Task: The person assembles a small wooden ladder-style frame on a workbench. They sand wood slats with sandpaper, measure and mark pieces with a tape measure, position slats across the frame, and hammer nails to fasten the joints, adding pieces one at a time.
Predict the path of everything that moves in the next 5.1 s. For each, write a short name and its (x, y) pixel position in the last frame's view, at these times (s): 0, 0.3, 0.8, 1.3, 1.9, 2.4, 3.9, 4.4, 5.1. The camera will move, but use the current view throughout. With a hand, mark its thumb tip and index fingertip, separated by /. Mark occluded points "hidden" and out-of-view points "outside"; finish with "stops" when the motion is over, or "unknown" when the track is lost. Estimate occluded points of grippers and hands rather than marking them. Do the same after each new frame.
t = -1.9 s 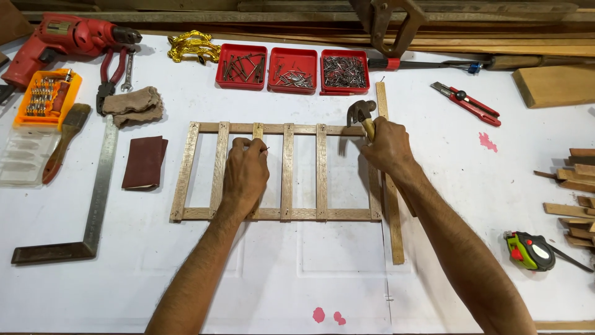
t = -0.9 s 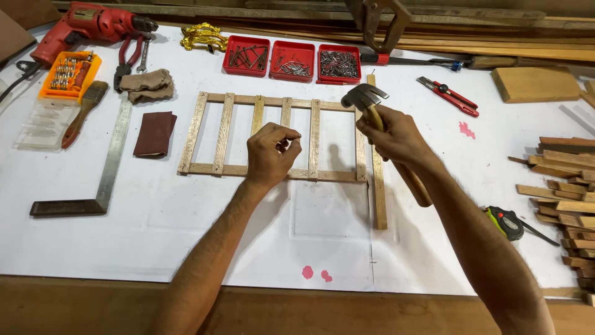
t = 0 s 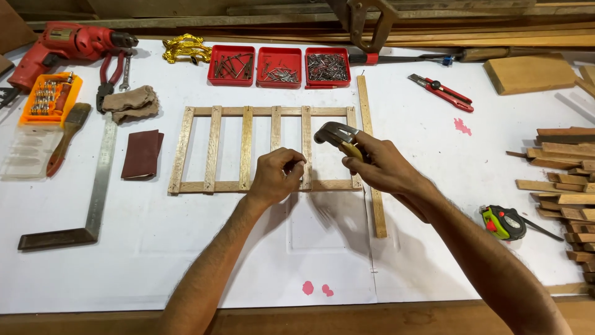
claw hammer with wooden handle: (364, 163) (363, 164) (362, 166) (350, 183) (355, 183) (364, 176) (368, 172) (359, 185) (429, 198)
small metal nail: (303, 163) (308, 172) (309, 178) (308, 177) (310, 179) (307, 180) (307, 180) (307, 180) hidden
left hand: (301, 163)/(303, 162) (309, 171)/(308, 168) (310, 178)/(309, 177) (312, 184)/(310, 174) (316, 184)/(310, 180) (311, 188)/(307, 160) (314, 187)/(308, 161) (312, 188)/(307, 161) (412, 169)/(409, 136)
right hand: (346, 162)/(346, 154) (347, 164)/(347, 156) (349, 164)/(348, 164) (337, 185)/(343, 182) (343, 185)/(348, 184) (348, 175)/(346, 170) (352, 167)/(350, 174) (341, 179)/(344, 190) (419, 167)/(430, 169)

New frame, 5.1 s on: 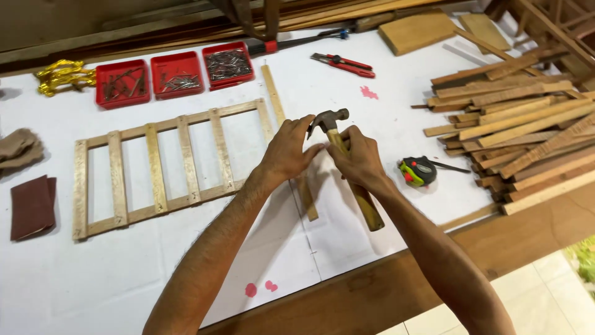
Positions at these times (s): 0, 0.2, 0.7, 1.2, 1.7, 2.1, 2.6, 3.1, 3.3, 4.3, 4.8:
claw hammer with wooden handle: (351, 169) (362, 164) (359, 166) (341, 157) stops
folded maroon sandpaper: (33, 207) (33, 207) (33, 207) (33, 207) (33, 207) (31, 195) (18, 192) (98, 159) (153, 151) (205, 159) (191, 145)
left hand: (323, 147)/(312, 116) (328, 134)/(328, 114) (324, 142)/(321, 122) (244, 148)/(234, 131) (77, 206)/(58, 196) (53, 208)/outside (17, 204)/(2, 203) (79, 186)/(54, 191) (129, 163)/(106, 172) (183, 155)/(182, 143) (188, 132)/(183, 128)
right hand: (327, 144)/(341, 143) (342, 140)/(356, 135) (335, 138)/(350, 126) (255, 158)/(261, 138) (110, 206)/(109, 187) (46, 198)/(45, 180) (49, 188)/(51, 163) (129, 163)/(117, 158) (177, 153)/(178, 152) (214, 153)/(204, 148) (206, 169)/(175, 145)

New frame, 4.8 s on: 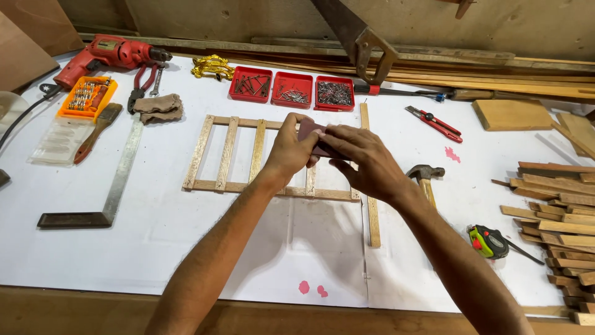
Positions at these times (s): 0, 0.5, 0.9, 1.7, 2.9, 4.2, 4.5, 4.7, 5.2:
folded maroon sandpaper: (319, 140) (310, 156) (309, 168) (311, 156) (312, 154) (313, 175) (314, 149) (313, 145) (312, 177)
left hand: (319, 129)/(312, 126) (306, 174)/(306, 144) (296, 178)/(303, 163) (294, 170)/(303, 154) (295, 173)/(303, 153) (300, 190)/(306, 173) (298, 166)/(307, 147) (307, 159)/(307, 146) (299, 193)/(305, 175)
right hand: (329, 161)/(320, 133) (330, 164)/(314, 153) (319, 188)/(310, 164) (324, 171)/(310, 157) (322, 166)/(312, 155) (323, 193)/(313, 175) (333, 164)/(315, 149) (322, 160)/(313, 145) (323, 195)/(314, 176)

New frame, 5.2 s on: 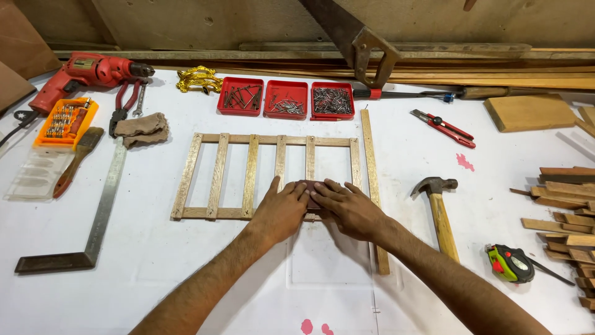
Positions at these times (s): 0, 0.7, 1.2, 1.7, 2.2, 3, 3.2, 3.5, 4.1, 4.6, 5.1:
folded maroon sandpaper: (311, 195) (309, 159) (336, 170) (336, 174) (242, 157) (158, 156) (158, 156) (144, 154) (143, 175) stops
left hand: (297, 212)/(303, 193) (293, 176)/(303, 157) (316, 150)/(314, 154) (319, 145)/(330, 164) (245, 178)/(219, 144) (162, 176)/(135, 150) (163, 175)/(138, 157) (159, 168)/(137, 146) (259, 171)/(252, 142) (305, 194)/(303, 171) (304, 199)/(303, 177)
right hand: (324, 214)/(313, 194) (327, 171)/(308, 157) (348, 150)/(336, 146) (360, 134)/(342, 156) (252, 132)/(266, 113) (166, 146)/(169, 136) (169, 148)/(169, 138) (165, 144)/(171, 134) (281, 131)/(288, 129) (316, 185)/(315, 168) (315, 193)/(311, 176)

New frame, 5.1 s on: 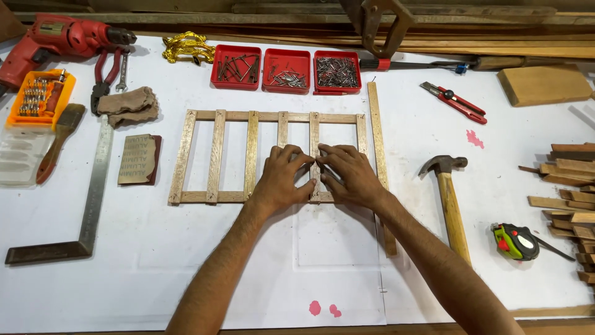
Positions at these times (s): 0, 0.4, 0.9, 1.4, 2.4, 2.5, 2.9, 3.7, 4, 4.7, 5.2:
wooden ladder-style frame: (271, 157) (271, 157) (271, 157) (271, 157) (271, 157) (271, 157) (257, 164) (238, 163) stops
green and black tape measure: (515, 242) (515, 242) (515, 242) (515, 242) (515, 242) (515, 242) (515, 242) (515, 242) (515, 242) (531, 220) (427, 152)
left hand: (313, 185)/(311, 161) (312, 184)/(310, 163) (317, 175)/(313, 157) (375, 177)/(374, 161) (354, 164)/(353, 146) (334, 165)/(328, 144) (257, 175)/(256, 158) (365, 161)/(362, 144) (476, 201)/(481, 181) (499, 210)/(491, 201) (394, 147)/(382, 150)
right hand: (324, 178)/(320, 161) (325, 179)/(322, 162) (336, 171)/(334, 158) (383, 174)/(396, 163) (376, 158)/(382, 157) (364, 164)/(373, 155) (339, 176)/(348, 158) (407, 171)/(415, 158) (502, 212)/(512, 194) (515, 234)/(514, 200) (416, 162)/(408, 141)

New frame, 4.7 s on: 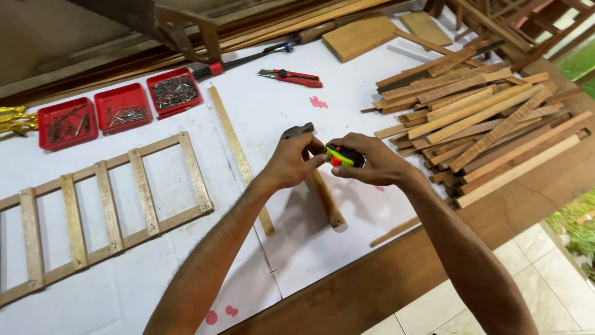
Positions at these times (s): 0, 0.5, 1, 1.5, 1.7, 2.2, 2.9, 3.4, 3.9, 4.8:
green and black tape measure: (345, 156) (246, 132) (263, 117) (262, 118) (259, 114) (280, 110) (362, 160) (360, 171) (359, 183) (359, 183)
left hand: (327, 158)/(323, 152) (220, 139)/(215, 145) (217, 137)/(208, 142) (217, 138)/(208, 142) (210, 127)/(202, 130) (264, 122)/(257, 97) (348, 183)/(356, 155) (289, 159)/(283, 132) (227, 186)/(217, 164) (232, 184)/(223, 156)
right hand: (337, 173)/(331, 144) (238, 146)/(229, 129) (264, 132)/(256, 118) (264, 134)/(256, 119) (258, 131)/(252, 114) (267, 122)/(278, 90) (350, 171)/(367, 154) (296, 145)/(309, 133) (225, 167)/(233, 153) (231, 156)/(234, 141)

